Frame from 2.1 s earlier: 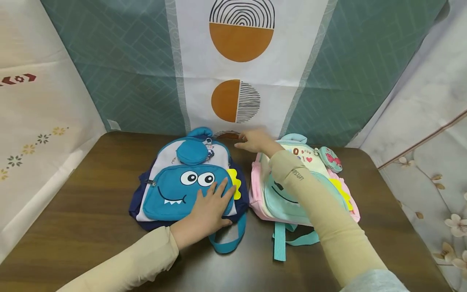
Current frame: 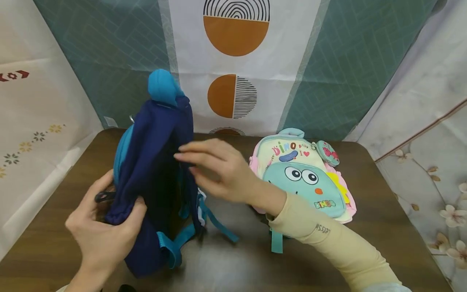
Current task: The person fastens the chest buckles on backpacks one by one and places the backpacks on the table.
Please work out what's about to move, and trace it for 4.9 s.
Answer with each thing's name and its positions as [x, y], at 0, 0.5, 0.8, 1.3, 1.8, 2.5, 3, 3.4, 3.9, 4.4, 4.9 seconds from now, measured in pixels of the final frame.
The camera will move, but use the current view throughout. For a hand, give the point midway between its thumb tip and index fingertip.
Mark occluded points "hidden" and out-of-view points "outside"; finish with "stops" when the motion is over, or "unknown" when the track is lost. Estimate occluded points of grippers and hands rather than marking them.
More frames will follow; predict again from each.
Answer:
blue dinosaur backpack: [155, 178] [141, 185] [154, 175] [186, 180] [195, 184] [195, 180] stops
left hand: [125, 183] [74, 207] [74, 182] [132, 157] [158, 156] [169, 152] [169, 168] [172, 172] [189, 190] [184, 189] [181, 189]
right hand: [181, 162] [225, 128] [225, 147] [232, 166] [235, 172] [231, 175] [221, 176] [199, 190] [197, 192] [186, 187] [186, 191]

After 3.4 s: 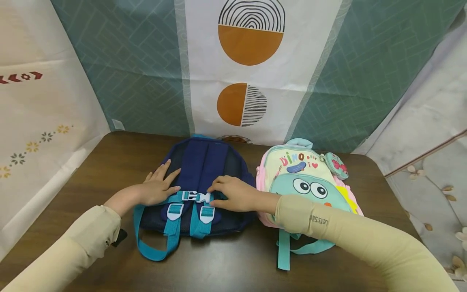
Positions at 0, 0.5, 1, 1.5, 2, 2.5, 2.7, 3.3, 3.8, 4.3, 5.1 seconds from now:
left hand: [178, 179] [195, 198] [189, 197] [187, 197] [186, 196] [185, 193] [184, 191] [185, 192] [188, 191] [192, 194] [240, 156]
right hand: [205, 199] [203, 200] [192, 196] [191, 199] [193, 195] [193, 194] [194, 192] [197, 192] [195, 196] [196, 195] [245, 199]

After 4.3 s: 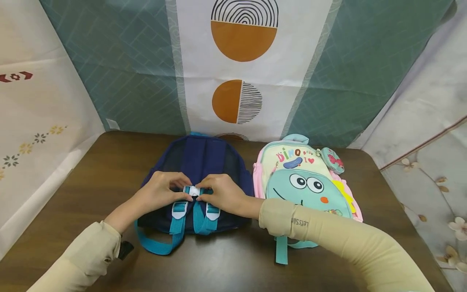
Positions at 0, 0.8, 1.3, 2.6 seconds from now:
pink and mint dinosaur backpack: [305, 186] [305, 186] [305, 186] [365, 193]
left hand: [189, 192] [237, 153] [258, 150] [276, 188]
right hand: [193, 193] [242, 196] [286, 215] [421, 208]

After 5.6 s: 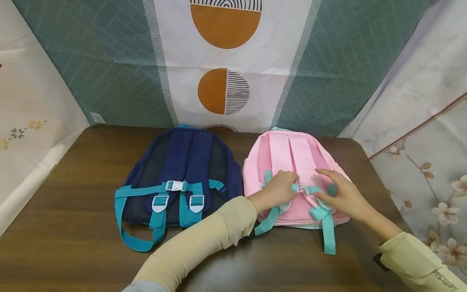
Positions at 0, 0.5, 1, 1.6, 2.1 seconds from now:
right hand: [316, 183] [302, 192] [307, 193] [302, 193] [301, 193]

